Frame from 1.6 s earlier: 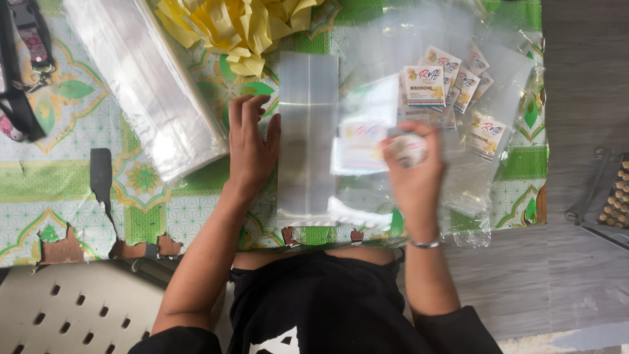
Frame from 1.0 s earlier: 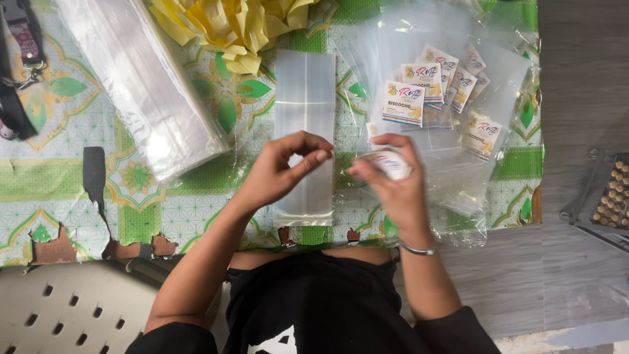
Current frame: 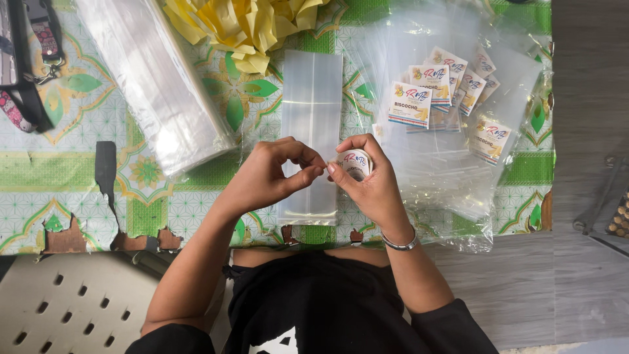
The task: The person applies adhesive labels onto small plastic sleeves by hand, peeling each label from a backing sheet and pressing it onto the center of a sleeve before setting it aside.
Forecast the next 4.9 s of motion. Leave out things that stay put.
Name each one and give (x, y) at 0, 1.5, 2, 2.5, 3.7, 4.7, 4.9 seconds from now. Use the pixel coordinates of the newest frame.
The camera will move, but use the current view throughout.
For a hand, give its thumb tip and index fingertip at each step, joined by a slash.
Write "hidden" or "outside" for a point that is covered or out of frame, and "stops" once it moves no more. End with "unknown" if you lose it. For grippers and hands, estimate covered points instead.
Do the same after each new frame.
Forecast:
curled stack of printed labels: (355, 163) (347, 162) (348, 164) (391, 162) (351, 158) (391, 154) (467, 122)
clear plastic sleeve: (311, 138) (311, 138) (311, 138) (311, 138) (311, 138) (346, 140) (418, 116)
square Biscocho label: hidden hidden (335, 152) (347, 167) (315, 149) (347, 146) (420, 109)
left hand: (319, 172)/(319, 164) (317, 165)/(311, 161) (315, 176)/(315, 169) (266, 158)/(254, 139) (293, 151)/(286, 148) (282, 121)/(272, 117) (288, 126)/(280, 124)
right hand: (329, 165)/(340, 152) (324, 166)/(344, 134) (326, 172)/(345, 138) (369, 172)/(379, 136) (326, 154)/(343, 139) (368, 153)/(382, 135) (437, 119)/(463, 105)

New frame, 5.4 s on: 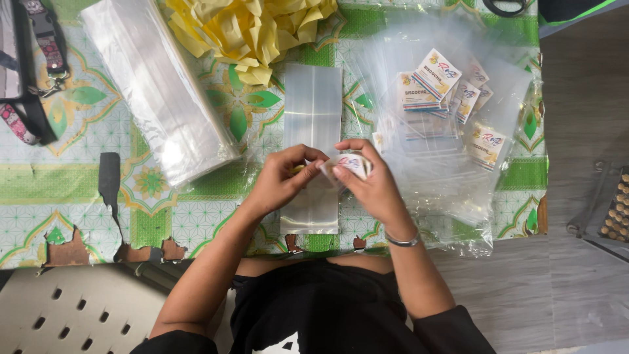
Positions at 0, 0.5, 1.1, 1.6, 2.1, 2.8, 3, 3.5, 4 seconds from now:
curled stack of printed labels: (352, 165) (341, 163) (339, 162) (336, 163) (333, 162) (338, 171) (371, 160) (364, 168) (348, 172)
square Biscocho label: hidden hidden hidden hidden hidden (318, 143) (318, 158) (329, 164) (313, 170)
yellow backing paper pieces: (296, 170) (290, 166) (284, 166) (287, 167) (289, 169) (291, 171) (279, 160) hidden hidden
left hand: (322, 164)/(324, 159) (315, 168)/(318, 168) (307, 165)/(311, 167) (308, 171)/(309, 170) (306, 171)/(303, 166) (310, 170)/(302, 166) (258, 158)/(263, 159) (318, 176)/(311, 168) (296, 170)/(289, 169)
right hand: (336, 168)/(340, 148) (330, 164)/(333, 151) (320, 164)/(328, 150) (316, 167)/(325, 154) (316, 165)/(327, 147) (318, 167)/(340, 139) (342, 157)/(364, 135) (339, 167)/(354, 144) (327, 170)/(342, 156)

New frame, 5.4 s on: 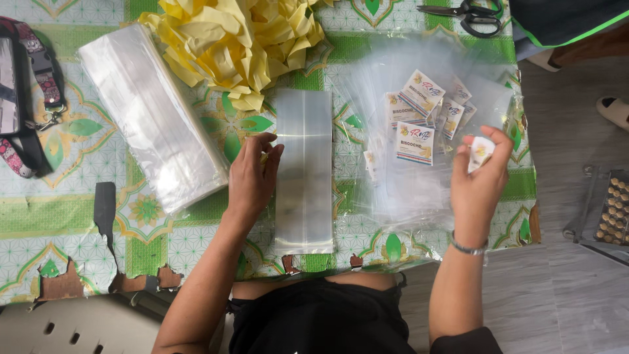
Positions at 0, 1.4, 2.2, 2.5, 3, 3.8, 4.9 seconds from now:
curled stack of printed labels: (480, 152) (333, 186) (337, 186) (336, 186) (377, 184) (349, 185) (346, 180)
square Biscocho label: hidden hidden hidden (325, 173) (338, 186) (302, 175) (310, 182)
yellow backing paper pieces: hidden hidden hidden (289, 184) (249, 174) (260, 188) hidden
left hand: (279, 146)/(272, 136) (311, 191)/(311, 184) (312, 179)/(307, 175) (310, 186)/(307, 181) (281, 190)/(268, 163) (285, 182)/(282, 176) (280, 135)/(268, 120)
right hand: (459, 145)/(481, 129) (319, 187)/(326, 176) (317, 182)/(328, 164) (319, 187)/(329, 167) (353, 183)/(366, 165) (326, 182)/(336, 166) (326, 184)/(340, 170)

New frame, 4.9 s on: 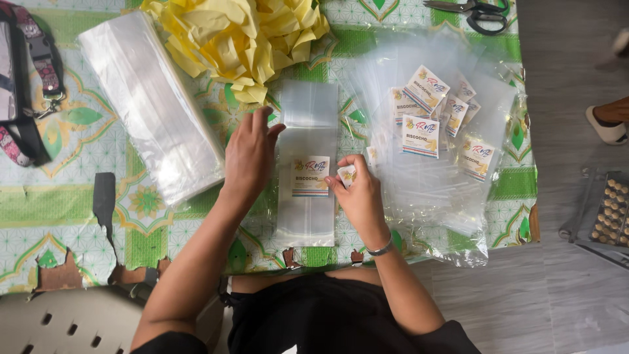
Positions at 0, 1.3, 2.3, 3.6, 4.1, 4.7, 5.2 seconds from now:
curled stack of printed labels: (347, 175) (348, 178) (343, 177) (342, 175) (369, 176) (356, 179) (357, 179)
clear plastic sleeve: (308, 169) (410, 93) stops
square Biscocho label: (311, 176) (411, 90) stops
square Biscocho label: hidden hidden hidden (335, 159) (327, 168) (310, 154) (318, 167)
yellow backing paper pieces: hidden (287, 171) hidden (295, 178) (210, 170) (266, 161) (271, 174)
left hand: (281, 128)/(268, 112) (318, 173)/(317, 170) (314, 181)/(310, 174) (315, 178)/(311, 172) (206, 126)/(213, 124) (293, 151)/(291, 148) (300, 165)/(299, 165)
right hand: (326, 179)/(341, 164) (328, 179)/(337, 161) (322, 178)/(329, 166) (323, 176)/(345, 149) (349, 180)/(367, 155) (333, 176)/(355, 152) (345, 168)/(346, 159)

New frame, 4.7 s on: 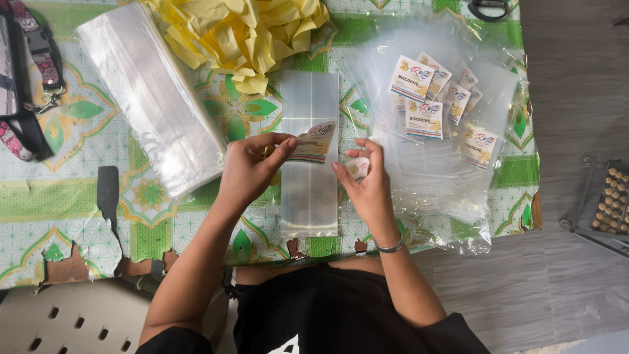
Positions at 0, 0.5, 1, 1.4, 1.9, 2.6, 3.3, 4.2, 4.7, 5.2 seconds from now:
curled stack of printed labels: (358, 169) (359, 169) (353, 169) (342, 165) (345, 161) (487, 146) (440, 145) (350, 164) (346, 167) (343, 152)
clear plastic sleeve: (310, 153) (310, 153) (310, 153) (310, 153) (309, 157) (424, 129) (429, 94) stops
square Biscocho label: (311, 144) (319, 157) (317, 160) (314, 163) (311, 162) (423, 126) (431, 91) stops
yellow backing paper pieces: (266, 151) (271, 165) (276, 158) hidden hidden hidden hidden (294, 157) stops
left hand: (294, 141)/(291, 138) (301, 155)/(300, 156) (300, 163)/(291, 160) (299, 169)/(292, 158) (287, 111)/(279, 93) (294, 122)/(293, 113) (302, 133)/(301, 127) (316, 168)/(316, 163) (320, 172)/(316, 165) (315, 157)/(315, 148)
right hand: (334, 166)/(356, 142) (347, 158)/(348, 150) (332, 165)/(347, 148) (325, 167)/(339, 147) (325, 168)/(345, 144) (455, 136)/(467, 122) (413, 139)/(422, 121) (328, 167)/(332, 156) (328, 168)/(329, 160) (323, 154)/(327, 144)

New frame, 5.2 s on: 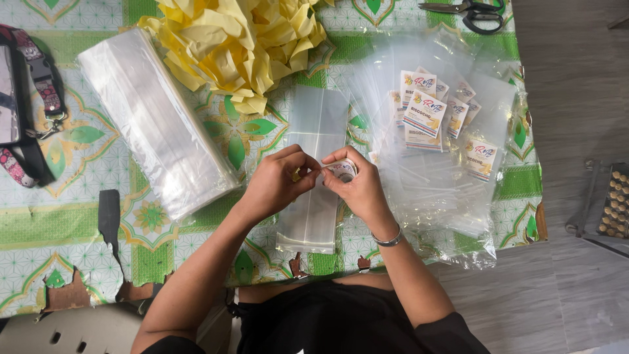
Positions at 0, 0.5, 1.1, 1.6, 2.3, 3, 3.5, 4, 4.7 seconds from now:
curled stack of printed labels: (342, 171) (338, 172) (341, 173) (373, 175) (364, 168) (346, 180) (342, 175) (348, 178) (468, 146)
clear plastic sleeve: (313, 169) (313, 169) (313, 169) (313, 169) (313, 169) (313, 169) (313, 169) (311, 171) (426, 138)
square Biscocho label: hidden hidden hidden (340, 176) (329, 165) (314, 181) (315, 184) (318, 182) (428, 133)
yellow backing paper pieces: (298, 174) (289, 168) (295, 178) (242, 166) (283, 159) (286, 173) hidden hidden (267, 150)
left hand: (315, 177)/(315, 169) (307, 161)/(301, 156) (308, 181)/(308, 173) (246, 139)/(239, 129) (312, 163)/(304, 164) (295, 183)/(291, 178) (294, 155)/(281, 151) (308, 163)/(279, 151) (295, 142)/(282, 123)
right hand: (323, 174)/(326, 163) (320, 169)/(334, 152) (322, 177)/(336, 156) (352, 176)/(364, 160) (337, 166)/(359, 149) (328, 180)/(344, 165) (326, 183)/(334, 161) (323, 193)/(343, 152) (443, 140)/(464, 126)

